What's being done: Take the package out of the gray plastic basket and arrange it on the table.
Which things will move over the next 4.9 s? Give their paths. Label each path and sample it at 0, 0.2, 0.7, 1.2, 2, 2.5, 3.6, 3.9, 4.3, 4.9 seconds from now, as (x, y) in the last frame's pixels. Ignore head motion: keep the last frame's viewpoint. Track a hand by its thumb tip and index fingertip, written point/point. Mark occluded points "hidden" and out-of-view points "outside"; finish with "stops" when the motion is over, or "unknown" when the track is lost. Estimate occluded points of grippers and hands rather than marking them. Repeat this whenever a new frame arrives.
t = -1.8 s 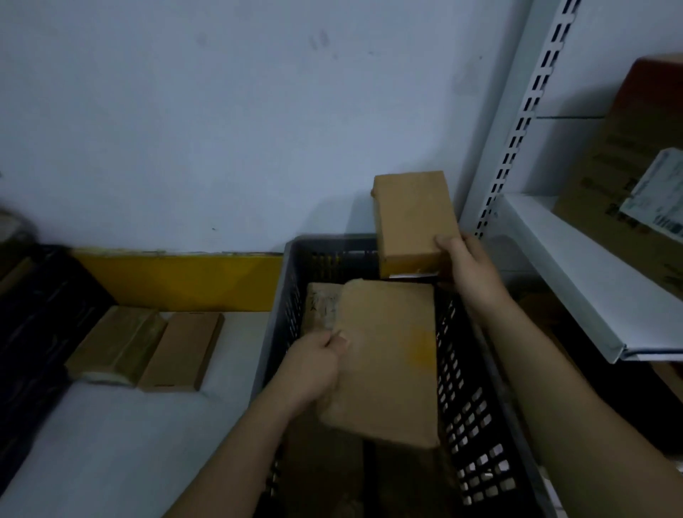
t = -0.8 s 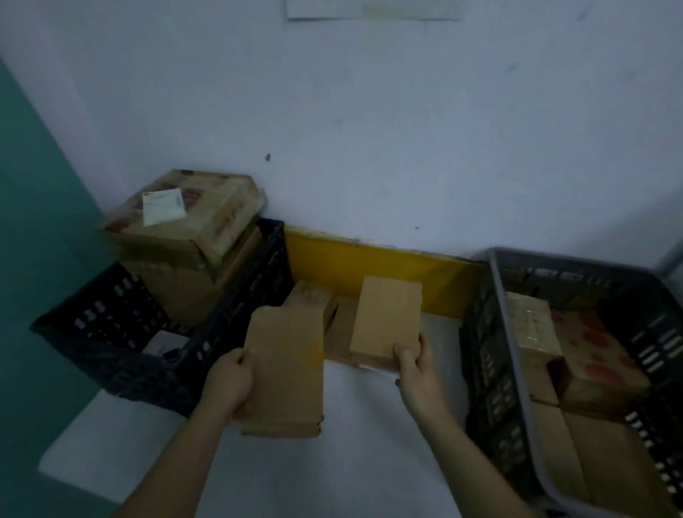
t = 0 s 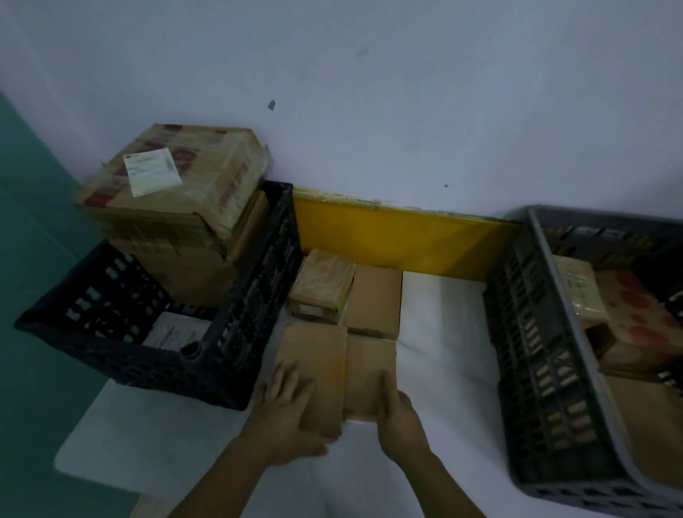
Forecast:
wide cardboard box with yellow patch: (312, 374) (303, 357) (291, 356) stops
small taped parcel with handwriting: (578, 289) (578, 289) (578, 289) (578, 289) (578, 289) (563, 287) (660, 272) (660, 258) (623, 247) (607, 253)
cardboard box with red dots: (635, 317) (635, 317) (635, 317) (635, 317) (635, 317) (635, 317) (635, 317) (635, 317) (606, 306) (629, 302)
left hand: (333, 452)/(312, 379) (312, 412)/(300, 370) (364, 370)/(345, 329) (530, 323)/(505, 285) (589, 322)/(567, 285) (579, 308)/(554, 273) (629, 271)/(577, 260) (632, 260)/(567, 245) (593, 248)/(540, 242) (567, 257)/(533, 245)
right hand: (376, 392)/(393, 372) (368, 397)/(385, 367) (405, 364)/(422, 333) (576, 314)/(598, 282) (573, 327)/(593, 288) (571, 329)/(561, 286) (668, 316)/outside (607, 338)/(653, 321) (617, 320)/(641, 320) (660, 300)/(674, 301)

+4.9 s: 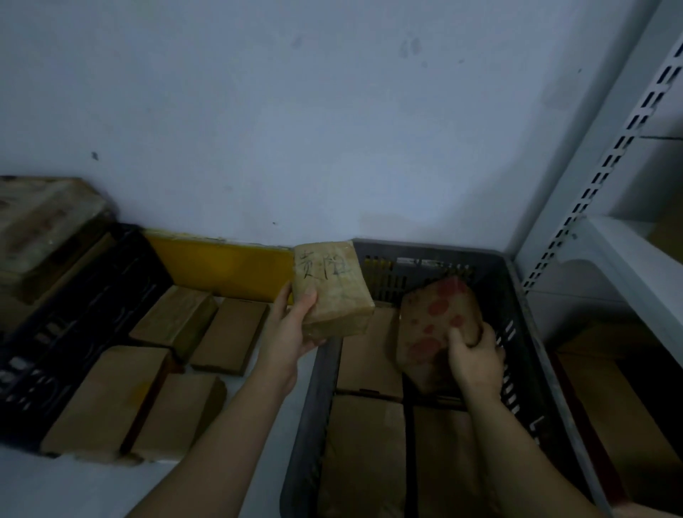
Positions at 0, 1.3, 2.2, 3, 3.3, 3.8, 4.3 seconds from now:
small taped parcel with handwriting: (332, 288) (175, 365) (242, 376) (244, 415) (245, 427) stops
cardboard box with red dots: (438, 331) (281, 335) (257, 334) stops
left hand: (311, 293)/(301, 281) (152, 369)/(161, 356) (230, 388)/(224, 370) (236, 434)/(239, 414) (236, 384)/(229, 360) (329, 367)/(319, 323) (352, 384)/(334, 340)
right hand: (454, 329)/(485, 327) (303, 333)/(333, 339) (273, 383)/(272, 375) (263, 440)/(279, 405) (252, 398)/(270, 362) (385, 414)/(407, 389) (384, 439)/(392, 432)

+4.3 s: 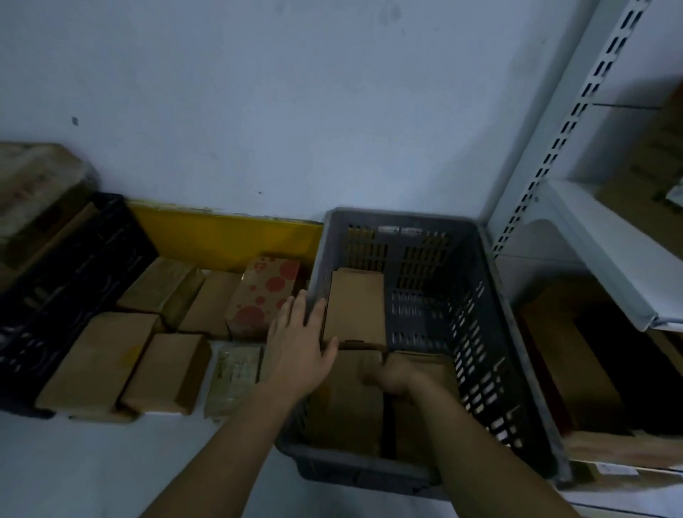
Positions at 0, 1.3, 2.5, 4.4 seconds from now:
taped cardboard box with yellow patch: (348, 401) (318, 266) (256, 269) (225, 286)
flat brown mailer box: (356, 308) (356, 308) (360, 300) (316, 248)
left hand: (336, 334)/(320, 296) (289, 267)/(288, 255) (241, 274)/(240, 273) (280, 271)/(285, 266)
right hand: (366, 387)/(373, 382) (370, 226)/(366, 228) (363, 323)/(390, 310) (414, 389)/(417, 347)

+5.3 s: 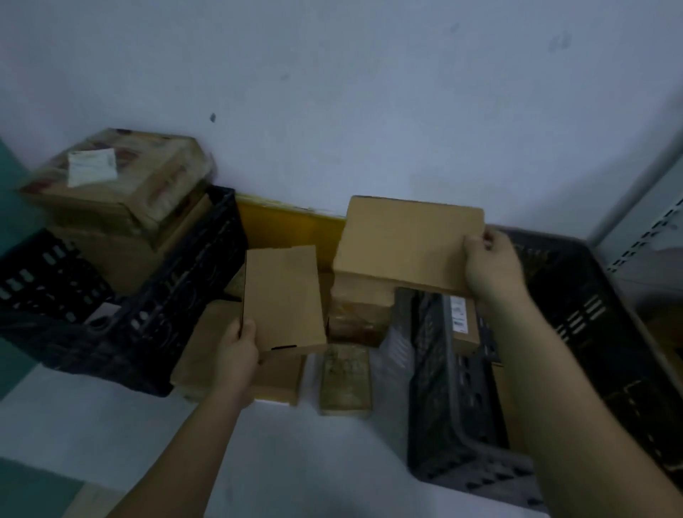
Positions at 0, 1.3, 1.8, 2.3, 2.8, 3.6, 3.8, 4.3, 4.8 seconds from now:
flat brown mailer box: (284, 299) (288, 344) (288, 351) (288, 351) (288, 351) (288, 351) (288, 351) (288, 351) (287, 345)
flat brown mailer box: (409, 244) (365, 261) (368, 265) stops
flat brown mailer box: (509, 411) (509, 411) (509, 411) (509, 411) (527, 420) (585, 307) (548, 295) (304, 301) (224, 323)
left hand: (249, 320)/(260, 314) (267, 356)/(262, 337) (376, 294)/(360, 268) (499, 326)/(483, 288) (492, 333)/(473, 297) (494, 307)/(481, 296) (460, 291)/(458, 298) (272, 312)/(266, 303) (186, 341)/(189, 338)
right hand: (473, 235)/(482, 232) (371, 287)/(404, 282) (460, 294)/(487, 276) (514, 356)/(534, 329) (491, 389)/(502, 358) (569, 253)/(563, 258) (554, 235)/(546, 233) (334, 328)/(351, 306) (308, 351)/(309, 340)

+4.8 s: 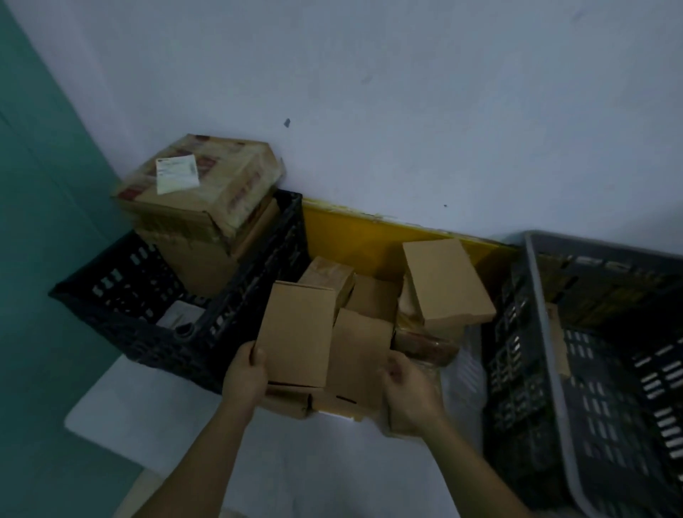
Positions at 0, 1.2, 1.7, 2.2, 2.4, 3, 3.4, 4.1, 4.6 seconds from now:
flat brown mailer box: (356, 361) (353, 339) (348, 287) (336, 298) (341, 300) (353, 364) (350, 355) stops
flat brown mailer box: (297, 334) (257, 326) (257, 326) (257, 326) (257, 326) (283, 339) (284, 338) (302, 302) (285, 317)
left hand: (258, 349)/(259, 345) (324, 339)/(319, 321) (369, 315)/(354, 292) (317, 300)/(323, 290) (319, 298)/(326, 290) (287, 368)/(258, 337) (278, 365)/(248, 336) (320, 365)/(322, 323) (263, 331)/(254, 316)
right hand: (380, 370)/(379, 357) (378, 365)/(392, 352) (350, 361)/(370, 327) (366, 347)/(392, 320) (363, 346)/(392, 318) (378, 405)/(384, 395) (304, 384)/(314, 368) (327, 311)/(329, 305) (313, 336)/(314, 318)

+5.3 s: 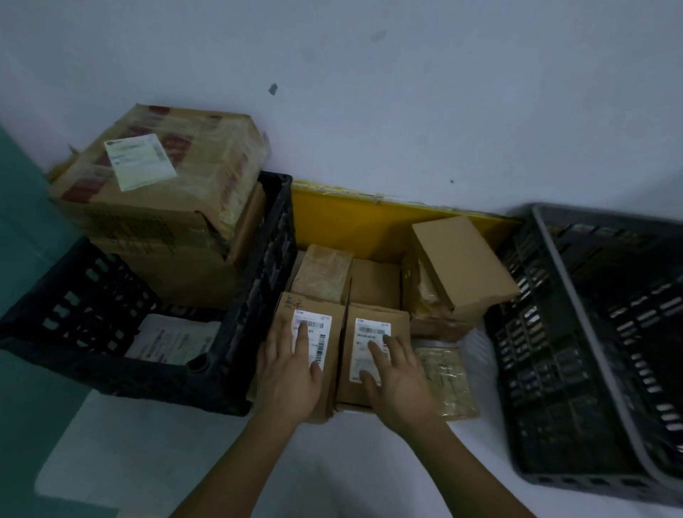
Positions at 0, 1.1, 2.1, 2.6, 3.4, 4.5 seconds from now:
small taped parcel with handwriting: (446, 380) (453, 372) (476, 380) (465, 399) stops
flat brown mailer box: (464, 264) (464, 264) (464, 264) (464, 264) (427, 244) (445, 331)
left hand: (316, 359)/(300, 318) (426, 375)/(404, 340) (443, 375)/(419, 339) (430, 349)/(412, 314) (461, 243)/(451, 241) (397, 330)/(389, 320)
right hand: (365, 371)/(373, 343) (464, 390)/(466, 370) (470, 389)/(469, 377) (473, 364)/(476, 369) (470, 305)/(486, 281) (505, 306)/(507, 289)

